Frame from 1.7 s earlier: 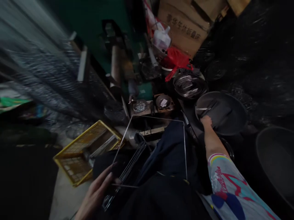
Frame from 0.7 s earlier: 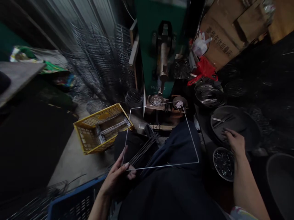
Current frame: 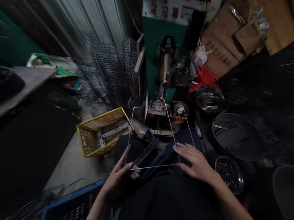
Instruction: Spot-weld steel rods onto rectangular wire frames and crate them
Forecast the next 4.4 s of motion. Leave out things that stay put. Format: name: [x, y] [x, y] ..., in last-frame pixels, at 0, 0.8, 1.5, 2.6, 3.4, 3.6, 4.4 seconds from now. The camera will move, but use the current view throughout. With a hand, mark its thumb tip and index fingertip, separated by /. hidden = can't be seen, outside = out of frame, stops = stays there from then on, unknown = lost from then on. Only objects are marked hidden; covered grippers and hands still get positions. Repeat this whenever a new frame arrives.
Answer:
rectangular wire frame: [162, 135] [170, 134] [169, 134] [165, 130] [164, 126] [164, 126] [162, 118]
long steel rod: [172, 130] [165, 133] [166, 133] [165, 129] [165, 126] [166, 126] [164, 117]
left hand: [134, 162]/[128, 148] [141, 158]/[137, 144] [140, 159]/[135, 144] [138, 156]/[133, 143] [139, 152]/[134, 138] [140, 153]/[134, 138] [141, 141]/[135, 127]
right hand: [179, 164]/[173, 149] [169, 162]/[163, 148] [169, 166]/[164, 150] [168, 162]/[163, 147] [168, 158]/[164, 143] [169, 157]/[164, 143] [165, 145]/[162, 135]

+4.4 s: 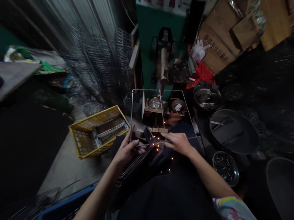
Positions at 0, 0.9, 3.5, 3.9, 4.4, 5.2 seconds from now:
rectangular wire frame: [161, 116] [151, 81] [168, 113] [163, 112] [160, 104] [159, 103]
long steel rod: [163, 115] [153, 80] [169, 115] [164, 113] [160, 105] [158, 104]
short steel pin: hidden hidden hidden [195, 118] [162, 105] [162, 108]
left hand: [139, 142]/[132, 127] [139, 98]/[131, 91] [156, 118]/[155, 120] [151, 117]/[150, 122] [149, 114]/[148, 119] [149, 112]/[148, 116]
right hand: [165, 144]/[161, 134] [164, 95]/[166, 95] [229, 174]/[227, 174] [196, 123]/[195, 125] [164, 104]/[164, 108] [164, 108]/[165, 112]

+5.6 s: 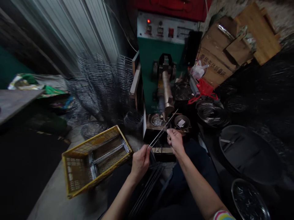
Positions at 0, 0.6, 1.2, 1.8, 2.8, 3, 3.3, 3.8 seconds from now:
rectangular wire frame: [162, 131] [159, 131] [159, 131] [158, 129] [160, 128] [158, 128] [157, 126] [161, 126]
long steel rod: [163, 131] [160, 131] [159, 131] [159, 129] [161, 127] [160, 124] [159, 122] [161, 125]
short steel pin: [166, 130] [164, 129] [164, 127] [165, 125] [167, 121] stops
left hand: [150, 148]/[151, 152] [149, 148]/[151, 152] [150, 146]/[151, 151] [152, 142]/[153, 146] [157, 137]/[159, 142] [159, 138]/[159, 143] [158, 138]/[159, 142] [156, 135]/[158, 139]
right hand: [167, 130]/[168, 133] [165, 128]/[166, 132] [165, 127]/[166, 129] [166, 124]/[167, 126] [169, 120]/[171, 124] stops

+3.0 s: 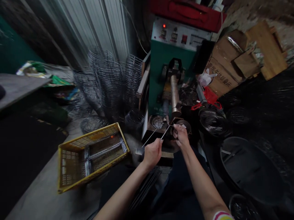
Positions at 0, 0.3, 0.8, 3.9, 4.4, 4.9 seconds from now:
rectangular wire frame: hidden hidden hidden [162, 173] [144, 186] [159, 174]
long steel rod: hidden hidden hidden hidden [232, 167] [231, 177]
left hand: [161, 142]/[161, 146] [161, 142]/[161, 146] [160, 138]/[160, 143] [131, 206]/[127, 189] outside/[95, 214] outside/[112, 199]

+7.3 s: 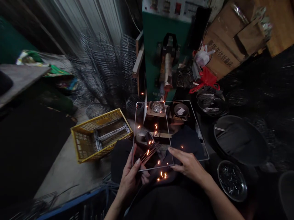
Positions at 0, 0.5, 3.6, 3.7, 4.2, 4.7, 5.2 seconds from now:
rectangular wire frame: [167, 133] [162, 93] [166, 114] [165, 114] [166, 118] [162, 114] [159, 110]
long steel rod: [169, 132] [163, 93] [168, 115] [166, 115] [167, 119] [163, 115] [160, 110]
short steel pin: hidden hidden hidden [220, 148] [170, 125] [166, 113] [163, 110]
left hand: [142, 160]/[134, 147] [143, 107]/[137, 101] [155, 121]/[153, 126] [154, 120]/[152, 126] [159, 119]/[157, 125] [152, 125]/[151, 131] [150, 122]/[150, 129]
right hand: [173, 166]/[167, 148] [168, 112]/[169, 102] [233, 165]/[231, 164] [221, 148]/[219, 147] [171, 124]/[172, 127] [166, 112]/[167, 116] [163, 110]/[164, 113]

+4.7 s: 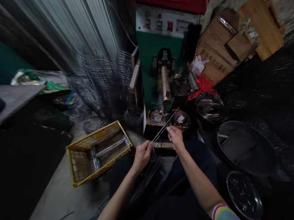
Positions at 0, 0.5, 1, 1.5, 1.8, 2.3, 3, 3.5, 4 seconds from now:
rectangular wire frame: [163, 130] [160, 125] [158, 123] [157, 124] [157, 122] [161, 119] [165, 124] [82, 146] hidden
long steel rod: [164, 130] [160, 125] [158, 123] [157, 124] [158, 122] [162, 119] [165, 125] [81, 145] hidden
short steel pin: [167, 128] [163, 125] [162, 120] [162, 119] [163, 118] [166, 116] hidden hidden hidden
left hand: [153, 143]/[152, 150] [151, 140]/[151, 147] [152, 135]/[152, 141] [152, 133]/[153, 140] [152, 132]/[152, 140] [155, 127]/[155, 134] [155, 130]/[152, 137] [61, 156]/[71, 157] [100, 169]/[99, 176]
right hand: [167, 127]/[168, 131] [164, 125]/[165, 127] [163, 120]/[165, 123] [163, 119]/[165, 121] [163, 119]/[164, 121] [167, 115]/[169, 118] [160, 158]/[164, 162] [163, 177]/[163, 178] [164, 173]/[164, 175]

